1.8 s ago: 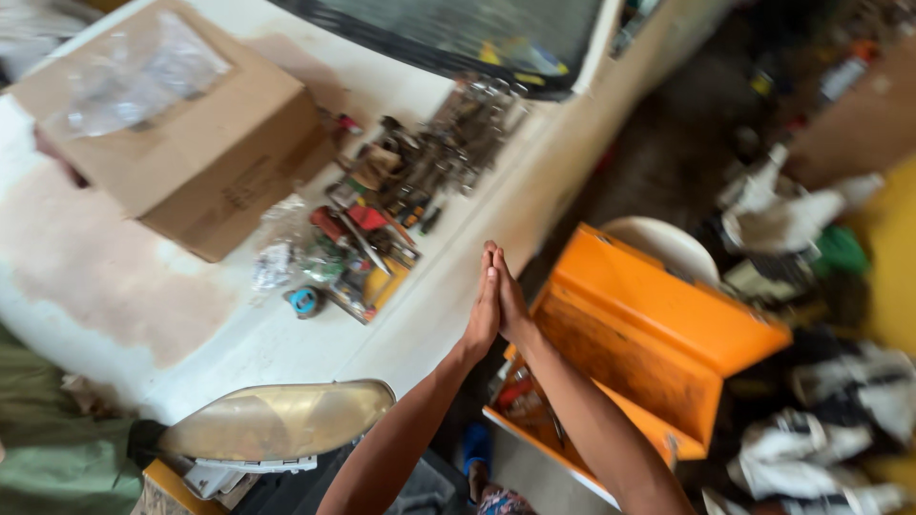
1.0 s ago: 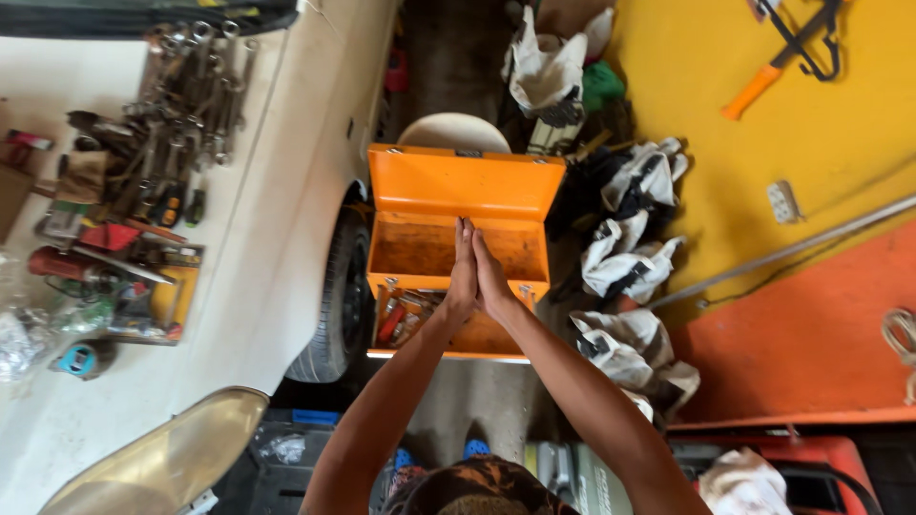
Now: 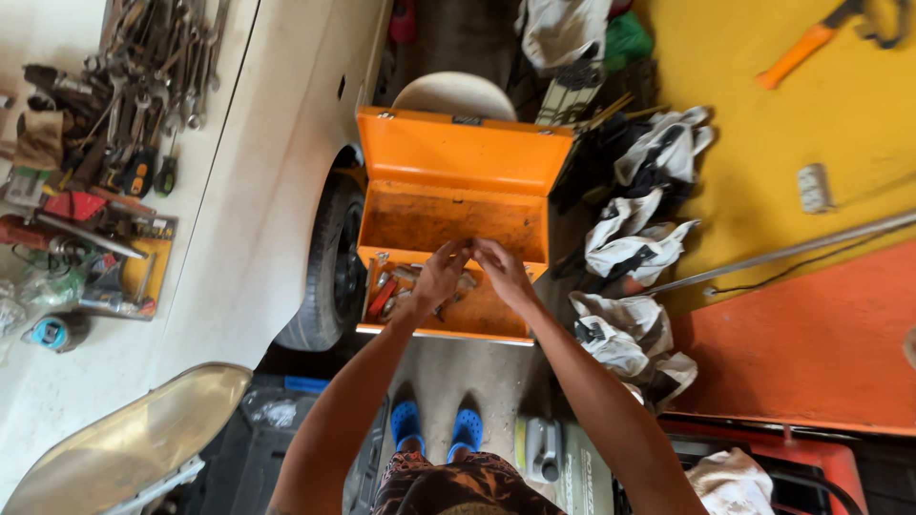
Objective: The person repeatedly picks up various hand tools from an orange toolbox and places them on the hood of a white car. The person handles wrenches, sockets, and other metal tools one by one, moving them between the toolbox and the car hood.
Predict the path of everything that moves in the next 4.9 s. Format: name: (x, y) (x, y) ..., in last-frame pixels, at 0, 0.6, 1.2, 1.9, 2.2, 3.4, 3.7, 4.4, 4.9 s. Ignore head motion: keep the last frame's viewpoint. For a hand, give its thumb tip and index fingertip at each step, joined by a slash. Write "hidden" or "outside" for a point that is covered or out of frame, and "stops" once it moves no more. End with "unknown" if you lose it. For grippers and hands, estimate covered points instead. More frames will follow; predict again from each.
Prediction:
red-handled tool: (381, 300) (381, 300) (392, 284) (394, 297) (394, 298) (361, 246) (258, 254) (115, 233) (86, 116)
metal socket: hidden hidden (386, 280) (412, 280) (417, 287) (352, 277) (296, 254) (155, 213) (88, 64)
left hand: (466, 248)/(469, 237) (381, 308)/(375, 301) (385, 302)/(383, 297) (398, 306)/(389, 309) (377, 314)/(390, 304) (348, 261)/(366, 265) (252, 265)/(271, 256) (141, 253)/(142, 246) (104, 142)/(84, 130)
right hand: (477, 253)/(475, 241) (437, 314)/(438, 304) (392, 297)/(395, 289) (416, 295)/(424, 287) (431, 293)/(427, 286) (371, 245)/(368, 250) (322, 246)/(313, 226) (197, 219)/(186, 210) (136, 91)/(133, 75)

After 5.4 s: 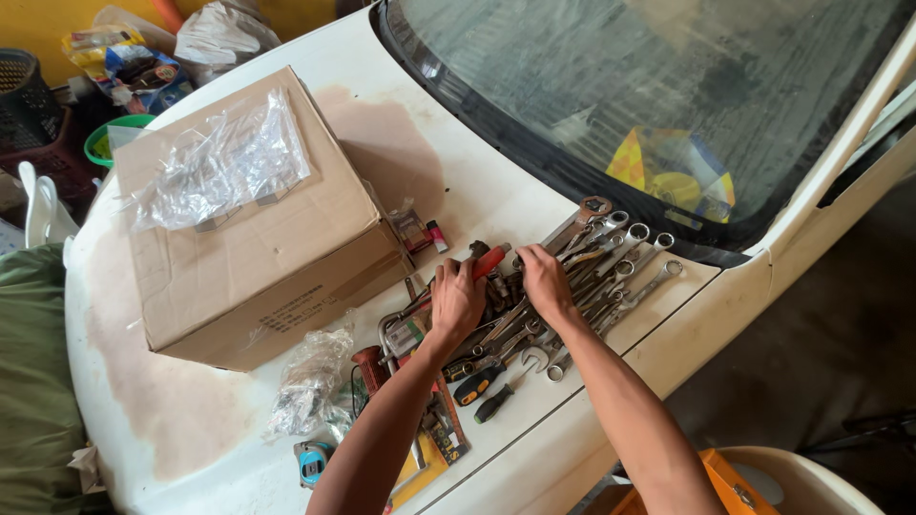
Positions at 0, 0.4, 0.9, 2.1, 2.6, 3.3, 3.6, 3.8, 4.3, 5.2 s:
red-handled tool: (488, 262) (500, 258) (502, 258) (481, 236) stops
metal socket: (517, 265) (517, 264) (519, 260) hidden (506, 236) stops
left hand: (482, 278)/(473, 259) (498, 274)/(489, 259) (504, 289)/(500, 255) outside outside outside outside outside outside outside
right hand: (530, 262)/(518, 249) (526, 267)/(518, 250) (537, 283)/(533, 264) outside outside outside outside outside outside outside

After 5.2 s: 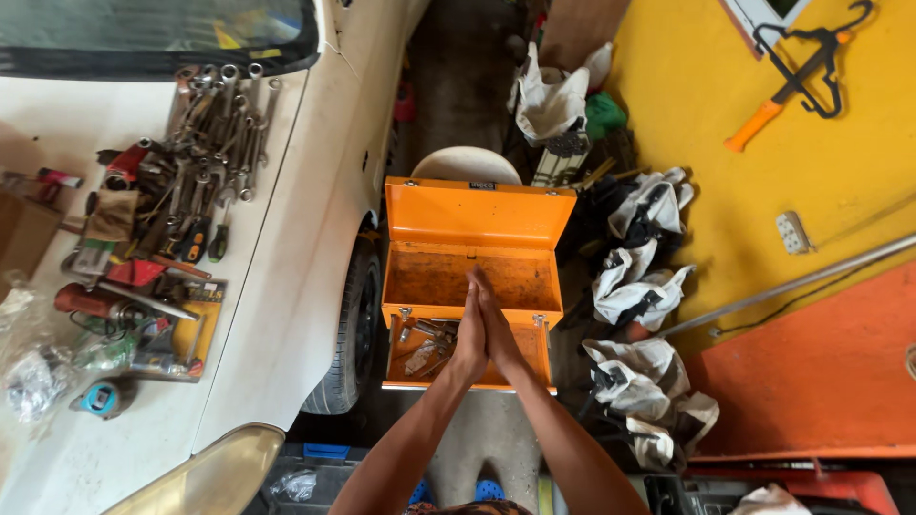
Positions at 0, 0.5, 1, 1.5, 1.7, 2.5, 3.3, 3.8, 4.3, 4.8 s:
chunky metal clamp tool: hidden hidden hidden (438, 334) (437, 335) (421, 351) (370, 312) (311, 297) (243, 298) (202, 285)
left hand: (468, 289)/(483, 277) (495, 354)/(495, 329) (410, 362)/(407, 352) (414, 353)/(415, 351) (408, 351)/(409, 346) (410, 357)/(399, 339) (361, 333)/(358, 342) (306, 324)/(310, 331) (240, 326)/(246, 333) (206, 312)/(204, 325)
right hand: (485, 295)/(478, 271) (516, 327)/(490, 322) (481, 361)/(480, 355) (433, 341)/(438, 341) (432, 337)/(439, 341) (430, 358)/(431, 359) (401, 310)/(401, 305) (343, 294)/(346, 292) (275, 296)/(276, 283) (234, 256)/(242, 287)

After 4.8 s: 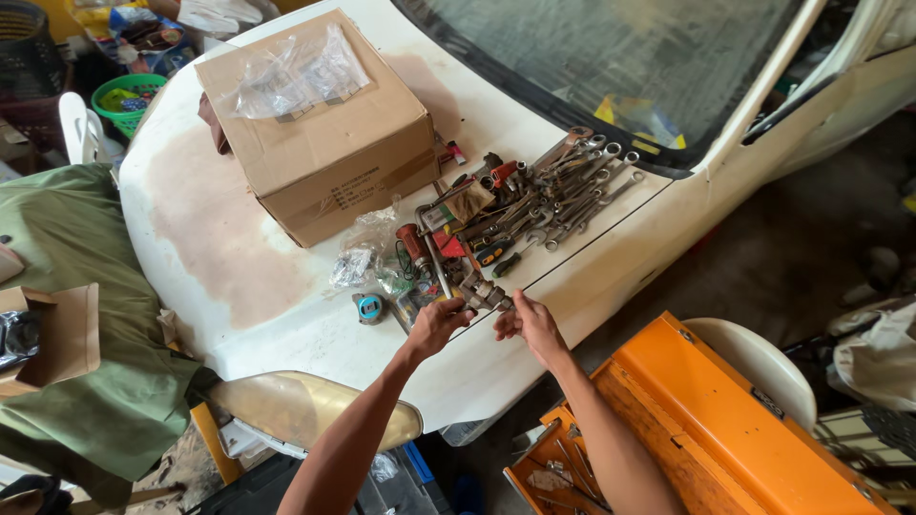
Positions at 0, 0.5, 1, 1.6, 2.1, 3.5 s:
chunky metal clamp tool: (484, 293) (478, 281) (478, 270) (491, 245) (506, 219) (513, 179)
left hand: (471, 313)/(460, 318) (469, 295)/(460, 306) (467, 279)/(462, 287) (476, 257)/(472, 262) (490, 229)/(490, 225) (492, 187)/(500, 174)
right hand: (520, 292)/(505, 315) (505, 280)/(497, 295) (499, 271)/(497, 272) (506, 255)/(505, 249) (512, 228)/(519, 214) (518, 192)/(530, 180)

